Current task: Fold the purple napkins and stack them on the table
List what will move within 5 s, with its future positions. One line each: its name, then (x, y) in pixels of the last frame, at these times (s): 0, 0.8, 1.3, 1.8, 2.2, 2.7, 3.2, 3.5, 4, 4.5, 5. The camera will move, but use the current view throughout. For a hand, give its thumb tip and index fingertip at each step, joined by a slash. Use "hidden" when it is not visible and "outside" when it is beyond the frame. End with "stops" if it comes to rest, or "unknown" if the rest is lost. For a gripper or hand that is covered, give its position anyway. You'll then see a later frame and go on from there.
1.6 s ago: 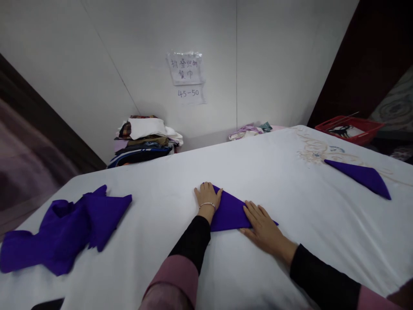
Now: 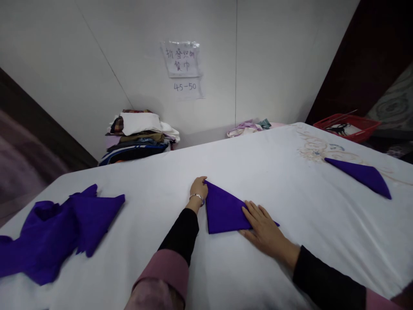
purple cloth napkin: (226, 212) (227, 213) (226, 212) (226, 210) (223, 206) (217, 220) (203, 224) (199, 226) (200, 216) (197, 221) (196, 222)
left hand: (206, 183)/(208, 177) (234, 199)/(230, 188) (204, 183)/(198, 181) (242, 239)/(247, 221) (228, 223)/(234, 213) (196, 222)/(210, 214) (180, 223)/(197, 215) (180, 219)/(195, 213) (204, 221)/(207, 207) (220, 228)/(220, 216) (227, 216)/(227, 211)
right hand: (242, 231)/(240, 207) (241, 231)/(241, 207) (241, 231)/(241, 207) (242, 229)/(241, 207) (241, 239)/(241, 214) (241, 239)/(234, 220) (238, 192)/(236, 182) (232, 198)/(221, 193) (237, 206)/(232, 207) (250, 213)/(243, 203) (247, 212)/(240, 204)

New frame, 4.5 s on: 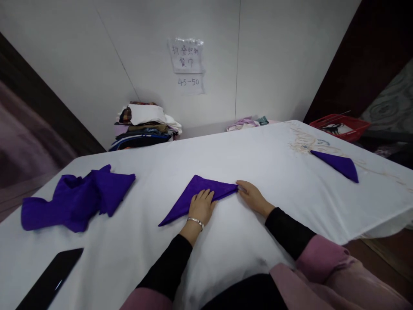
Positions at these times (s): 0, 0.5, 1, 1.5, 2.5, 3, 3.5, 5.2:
purple cloth napkin: (196, 195) (195, 195) (195, 195) (194, 195) (195, 194) (196, 193) (207, 194) (203, 213)
left hand: (215, 200)/(215, 192) (221, 192)/(221, 188) (220, 189)/(221, 188) (228, 194)/(225, 184) (223, 189)/(226, 187) (227, 190)/(228, 187) (229, 205)/(236, 200) unknown
right hand: (240, 190)/(235, 182) (237, 189)/(232, 183) (239, 190)/(234, 189) (235, 188)/(231, 188) (237, 186)/(234, 186) (237, 185)/(234, 188) (244, 208)/(235, 202) (185, 205)/(174, 198)

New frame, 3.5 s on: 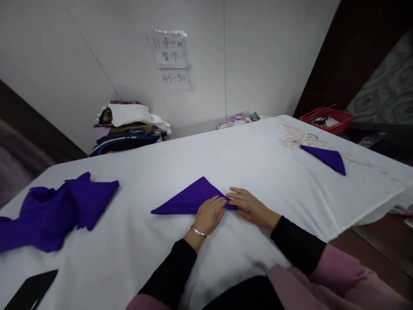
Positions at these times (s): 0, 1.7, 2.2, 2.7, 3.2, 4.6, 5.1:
purple cloth napkin: (197, 198) (194, 219) stops
right hand: (236, 210)/(226, 205) (174, 212)/(161, 205) (171, 212)/(159, 205) (170, 211)/(160, 203) (176, 206)/(168, 197) (173, 207)/(168, 205) (173, 208)/(167, 210)

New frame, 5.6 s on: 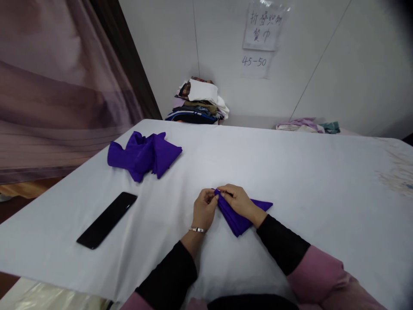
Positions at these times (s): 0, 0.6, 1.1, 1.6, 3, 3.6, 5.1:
purple cloth napkin: (238, 214) (237, 209) (240, 206) (239, 208) (249, 204) stops
left hand: (218, 196)/(216, 193) (215, 193)/(211, 185) (213, 192)/(212, 184) (214, 193)/(221, 192) (238, 212)/(237, 199) (235, 209)/(235, 210) (249, 221)/(250, 205)
right hand: (222, 194)/(216, 191) (223, 200)/(218, 192) (221, 233)/(217, 208) (238, 231)/(228, 217) (259, 199)/(249, 190) (255, 195)/(249, 197) (251, 193)/(246, 193)

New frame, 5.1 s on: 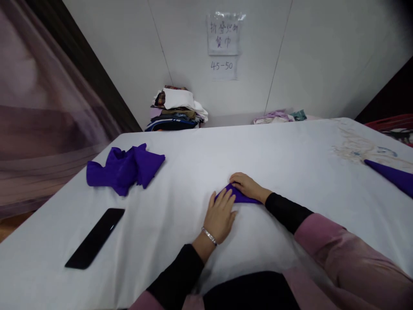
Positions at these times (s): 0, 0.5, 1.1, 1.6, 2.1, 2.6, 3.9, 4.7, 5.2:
purple cloth napkin: (234, 195) (241, 191) (239, 191) (239, 191) (239, 192) (232, 192) (237, 187) (237, 188) (239, 191)
left hand: (232, 209)/(233, 195) (241, 213)/(231, 192) (235, 186)/(234, 180) (238, 179)/(237, 180) (236, 175)/(236, 182) (232, 174)/(231, 171) (227, 191)/(231, 181) (225, 190)/(229, 180) (229, 184)/(225, 173)
right hand: (233, 184)/(229, 185) (246, 179)/(242, 170) (247, 187)/(240, 178) (246, 185)/(240, 176) (245, 185)/(238, 175) (233, 194)/(234, 176) (242, 197)/(241, 179) (241, 187)/(243, 180) (236, 189)/(235, 180)

